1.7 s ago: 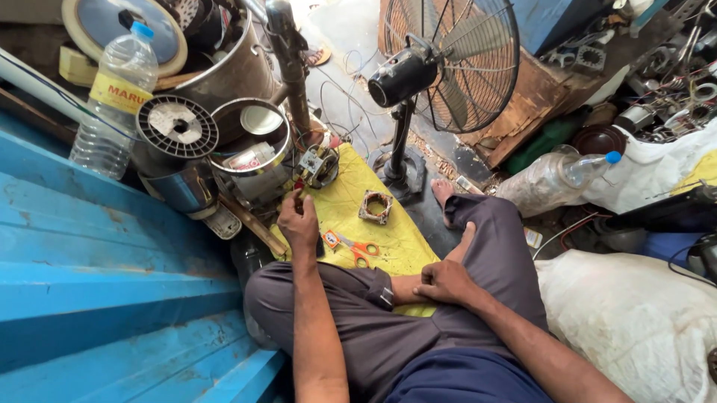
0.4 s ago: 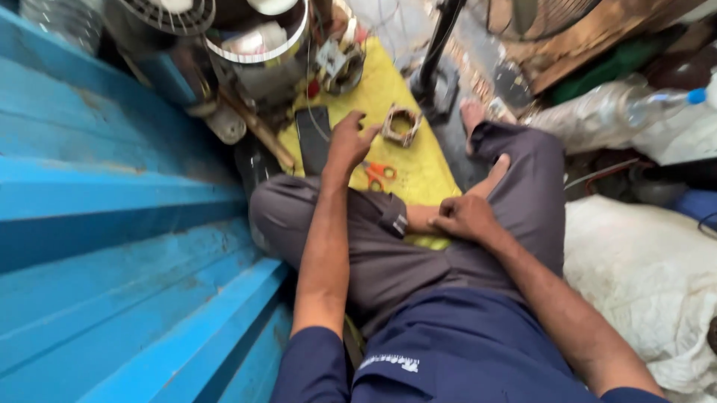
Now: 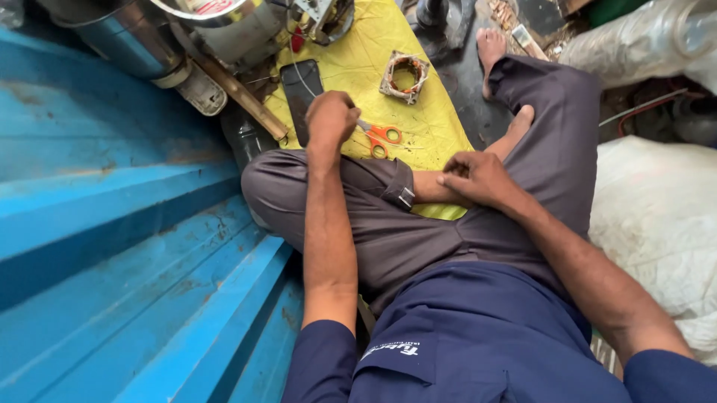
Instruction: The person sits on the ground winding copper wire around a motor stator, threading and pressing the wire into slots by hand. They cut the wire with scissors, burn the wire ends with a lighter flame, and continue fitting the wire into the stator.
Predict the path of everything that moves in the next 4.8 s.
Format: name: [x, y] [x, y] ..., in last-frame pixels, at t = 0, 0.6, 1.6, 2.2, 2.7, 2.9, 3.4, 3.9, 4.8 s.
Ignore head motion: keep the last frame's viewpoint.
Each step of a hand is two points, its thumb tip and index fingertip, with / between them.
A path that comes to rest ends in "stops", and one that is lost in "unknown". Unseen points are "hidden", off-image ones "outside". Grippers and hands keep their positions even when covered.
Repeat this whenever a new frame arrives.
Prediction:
small orange and white matchbox: [345, 113] [345, 113] hidden hidden hidden hidden hidden [394, 125] [451, 124]
left hand: [360, 107]/[353, 105] [343, 59]/[343, 53] [375, 49]/[375, 51] [357, 35]/[356, 41] [370, 46]/[369, 48] [345, 37]/[345, 38] [338, 118]/[337, 107] [404, 135]/[392, 109] [449, 140]/[453, 119]
right hand: [443, 177]/[451, 169] [431, 80]/[434, 76] [429, 42]/[431, 50] [473, 93]/[476, 87] [426, 76]/[427, 74] [441, 83]/[442, 82] [463, 145]/[464, 137] [446, 157]/[452, 127] [455, 113]/[441, 112]

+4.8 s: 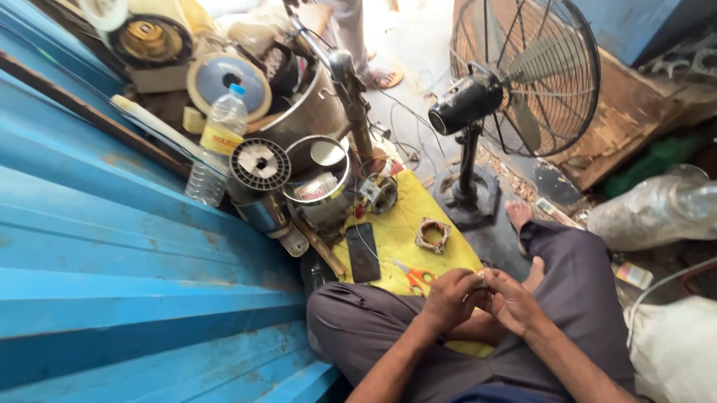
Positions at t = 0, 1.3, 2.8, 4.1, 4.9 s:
small orange and white matchbox: [482, 280] [521, 314] [510, 299] [497, 283] [498, 286]
wooden matchstick: hidden hidden hidden [476, 284] [488, 294]
left hand: [484, 293]/[482, 277] [503, 339]/[521, 334] [489, 304]/[484, 300] [466, 282]/[466, 278] [492, 297]/[488, 295]
right hand: [490, 272]/[479, 271] [532, 289]/[521, 291] [533, 305]/[507, 279] [513, 288]/[504, 277] [511, 291]/[504, 280]

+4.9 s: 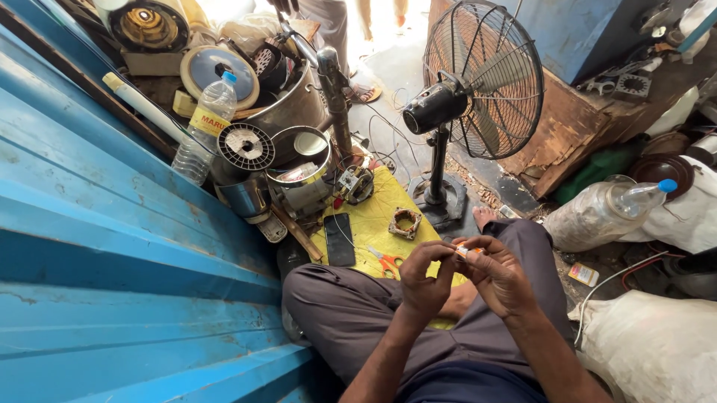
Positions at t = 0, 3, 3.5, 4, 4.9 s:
small orange and white matchbox: [462, 251] [474, 211] [463, 241] [454, 264] [477, 296]
wooden matchstick: [451, 251] hidden hidden [425, 239] [394, 215]
left hand: [456, 254]/[451, 251] outside [466, 229]/[466, 220] [422, 249]/[418, 242] [388, 213]/[391, 211]
right hand: [473, 255]/[467, 245] [483, 191]/[481, 189] [479, 232]/[472, 229] [463, 254]/[456, 250] [449, 246]/[454, 236]

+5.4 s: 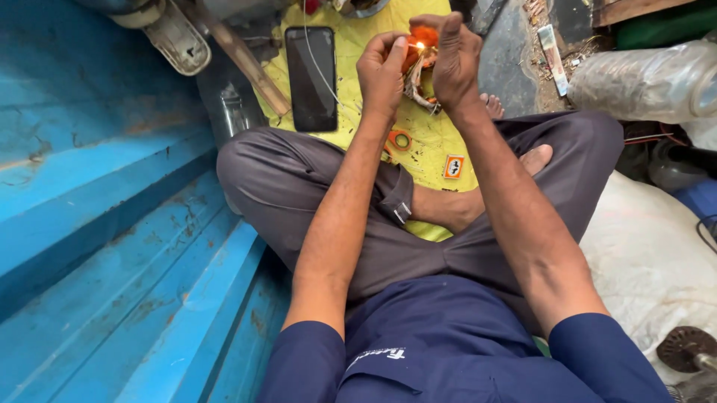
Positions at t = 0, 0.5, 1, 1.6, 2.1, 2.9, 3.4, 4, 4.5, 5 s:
wooden matchstick: [413, 45] [413, 47] [409, 44] [414, 47] [416, 47] [403, 38] [512, 33] [507, 48] stops
left hand: [401, 41]/[406, 36] [399, 41]/[405, 37] [394, 40]/[400, 36] [399, 40]/[405, 36] [400, 39]/[407, 36] [393, 31]/[396, 27] [507, 21]/outside [497, 37]/outside [495, 35]/outside [487, 37]/outside
right hand: [455, 20]/[415, 24] [448, 23]/[410, 29] [449, 28]/[408, 25] [450, 26]/[404, 24] [455, 24]/[407, 23] [575, 83]/[511, 69] [496, 56]/[513, 31] [571, 39]/[528, 16] [573, 43]/[532, 16] [578, 49]/[535, 32]

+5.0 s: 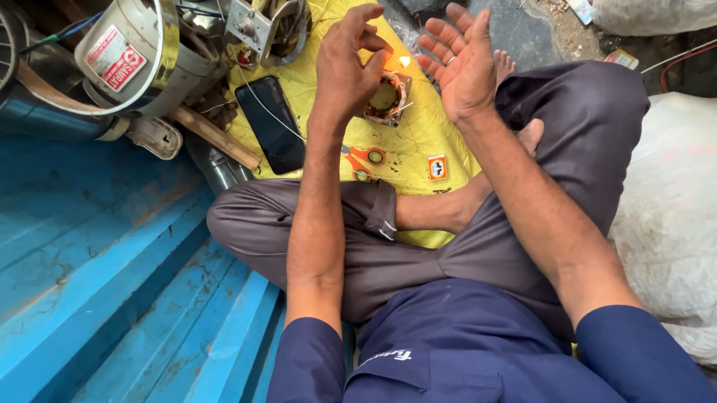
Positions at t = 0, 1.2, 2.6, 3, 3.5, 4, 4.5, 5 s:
wooden matchstick: [398, 56] [396, 48] [412, 131] [411, 119] [411, 119] [414, 113] stops
left hand: [380, 50]/[378, 8] [386, 42]/[378, 9] [408, 135]/[399, 137] [408, 127]/[406, 124] [407, 125]/[405, 128] [412, 118]/[407, 121] [418, 123]/[396, 126] [414, 122]/[405, 126]
right hand: [491, 21]/[450, 9] [501, 17]/[451, 5] [445, 97]/[437, 95] [477, 83]/[451, 79] [474, 87]/[443, 82] [474, 82]/[439, 82] [478, 87]/[439, 81] [479, 85]/[437, 85]

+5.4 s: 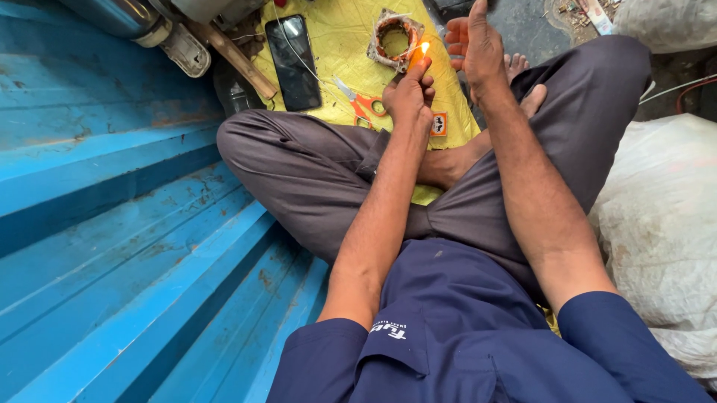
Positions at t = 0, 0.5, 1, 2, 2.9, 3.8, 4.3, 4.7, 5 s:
left hand: [423, 59]/[414, 66] [426, 59]/[415, 67] [430, 62]/[408, 69] [425, 60]/[415, 66] outside [322, 15]/[323, 18] [387, 43]/[383, 38] [388, 47]/[380, 47] [395, 42]/[396, 35]
right hand: [486, 11]/[450, 28] [483, 13]/[450, 24] [482, 12]/[451, 24] [481, 13]/[450, 26] outside [414, 50]/[425, 26] [414, 51]/[413, 46] stops

